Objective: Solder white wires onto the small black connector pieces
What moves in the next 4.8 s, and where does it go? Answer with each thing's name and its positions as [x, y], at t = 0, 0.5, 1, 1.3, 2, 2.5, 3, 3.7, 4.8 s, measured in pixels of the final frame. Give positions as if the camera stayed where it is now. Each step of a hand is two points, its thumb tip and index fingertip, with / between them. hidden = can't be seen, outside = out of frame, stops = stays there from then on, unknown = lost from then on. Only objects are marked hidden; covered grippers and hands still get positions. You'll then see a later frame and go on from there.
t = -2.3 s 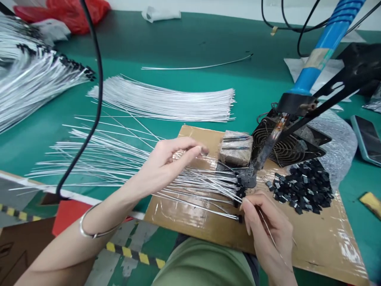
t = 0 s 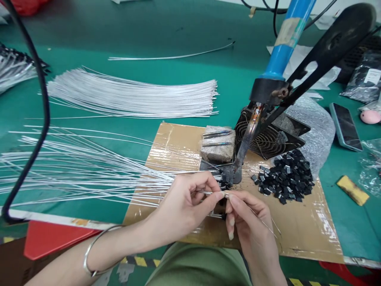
thin silver solder wire: [261, 220] [259, 221] [261, 216] [259, 222] [260, 220] [261, 218] [257, 222] [293, 237] [292, 229]
left hand: [225, 192]/[216, 203] [220, 190]/[216, 200] [223, 187]/[217, 194] [222, 188]/[215, 195] [221, 192]/[216, 199] [221, 189]/[216, 197] [221, 189]/[218, 196] [224, 188]/[223, 194] [222, 186]/[220, 192]
right hand: [232, 198]/[225, 201] [232, 194]/[226, 197] [242, 193]/[228, 191] [231, 196]/[227, 194] [232, 196]/[227, 200] [232, 194]/[227, 198] [233, 193]/[225, 194] [262, 190]/[262, 191] [256, 193]/[258, 191]

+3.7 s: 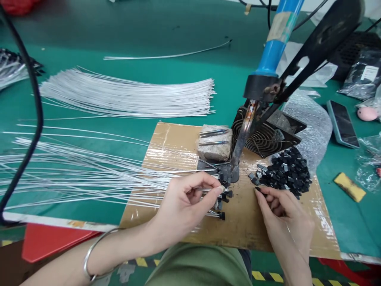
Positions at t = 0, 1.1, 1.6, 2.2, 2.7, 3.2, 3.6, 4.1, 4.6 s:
pair of white wires: [142, 169] [143, 168] [144, 168] [146, 168] [148, 168] [149, 168] [149, 167] stops
small black connector piece: [257, 188] [253, 189] [245, 191] [236, 195] [231, 193] [230, 192] [232, 190] [231, 186] [231, 180]
thin silver solder wire: [291, 234] [289, 227] [281, 225] [273, 223] [266, 223] [264, 223] [265, 224] [266, 227] [267, 221]
left hand: [220, 187]/[220, 193] [219, 185]/[217, 191] [221, 187]/[217, 193] [229, 191]/[224, 199] [232, 195]/[225, 201] [232, 192]/[225, 200] [229, 187]/[224, 194] [228, 183]/[223, 191] [227, 179]/[223, 185]
right hand: [259, 189]/[259, 190] [253, 191]/[255, 189] [247, 191]/[247, 190] [239, 191]/[237, 191] [234, 190]/[231, 194] [232, 190]/[228, 195] [258, 193]/[250, 174] [247, 195]/[246, 210] [250, 189]/[249, 208]

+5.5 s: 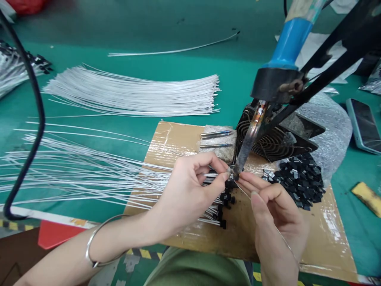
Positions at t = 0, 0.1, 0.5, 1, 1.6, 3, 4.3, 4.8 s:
thin silver solder wire: [273, 224] [273, 224] [274, 226] [274, 227] [272, 228] [270, 227] [264, 232] [264, 234]
right hand: [254, 190]/[255, 209] [254, 190]/[255, 209] [255, 192]/[255, 211] [254, 191]/[254, 211] [252, 191]/[252, 210] [248, 191]/[251, 208] [242, 196]/[246, 210] [241, 196]/[244, 207]

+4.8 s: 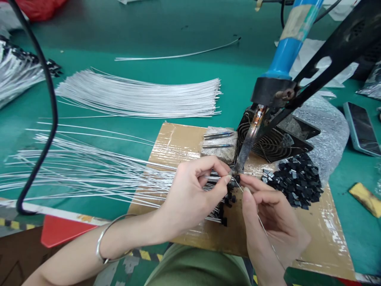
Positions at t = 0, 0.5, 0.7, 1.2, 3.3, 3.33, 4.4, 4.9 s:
thin silver solder wire: [263, 228] [264, 229] [264, 230] [264, 231] [330, 216] [330, 216] [326, 220] [324, 219]
left hand: [227, 176]/[228, 183] [230, 177]/[229, 184] [228, 176]/[229, 183] [230, 179]/[230, 186] [178, 111]/[178, 118] [178, 113]/[178, 119] [191, 119]/[192, 125] [181, 111]/[179, 119]
right hand: [241, 193]/[245, 204] [242, 192]/[245, 203] [241, 192]/[245, 203] [243, 190]/[244, 203] [334, 209]/[309, 202] [337, 210]/[309, 203] [329, 205]/[305, 207] [335, 210]/[307, 207]

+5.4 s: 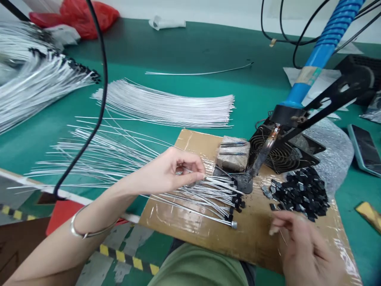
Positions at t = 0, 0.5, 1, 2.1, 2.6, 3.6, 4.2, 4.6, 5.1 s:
thin silver solder wire: [285, 241] [271, 242] [284, 246] [260, 223] [277, 249] [276, 250] [270, 247] [274, 243] [278, 229]
pair of white wires: [173, 161] [169, 173] [170, 177] [172, 173] [170, 173] [177, 172] stops
left hand: [206, 176]/[201, 185] [213, 191]/[210, 200] [208, 203]/[221, 207] [217, 196]/[219, 205] [217, 199]/[225, 198] [140, 125]/[137, 129] [236, 208]/[233, 218] [240, 206]/[233, 217] [242, 205]/[234, 213]
right hand: [290, 217]/[277, 216] [246, 207]/[241, 216] [246, 202]/[243, 229] [262, 203]/[244, 228] [248, 209]/[249, 235] [248, 218]/[248, 231] [249, 209]/[242, 226] [248, 207]/[245, 226] [291, 216]/[249, 213]

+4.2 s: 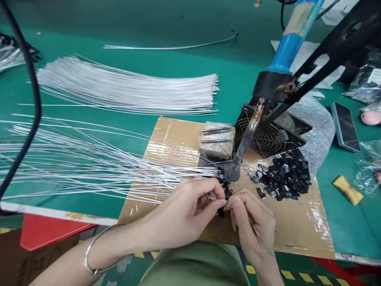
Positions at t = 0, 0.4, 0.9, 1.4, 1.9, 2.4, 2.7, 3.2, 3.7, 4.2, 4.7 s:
thin silver solder wire: [256, 234] [260, 229] [264, 215] [260, 226] [259, 222] [261, 218] stops
left hand: [221, 199]/[219, 209] [225, 197]/[218, 209] [227, 195]/[220, 204] [224, 188]/[218, 200] [219, 189]/[215, 200] [218, 191]/[214, 201] [219, 191]/[215, 203] [218, 190]/[217, 200] [220, 189]/[218, 200] [220, 186]/[216, 194] [222, 188]/[218, 197]
right hand: [235, 199]/[228, 216] [234, 196]/[232, 216] [277, 201]/[235, 202] [233, 196]/[224, 193] [230, 196]/[224, 192] [230, 195]/[223, 199] [232, 196]/[224, 201] [232, 191]/[224, 193] [232, 193]/[224, 193] [238, 190]/[228, 187] [232, 194]/[227, 195]

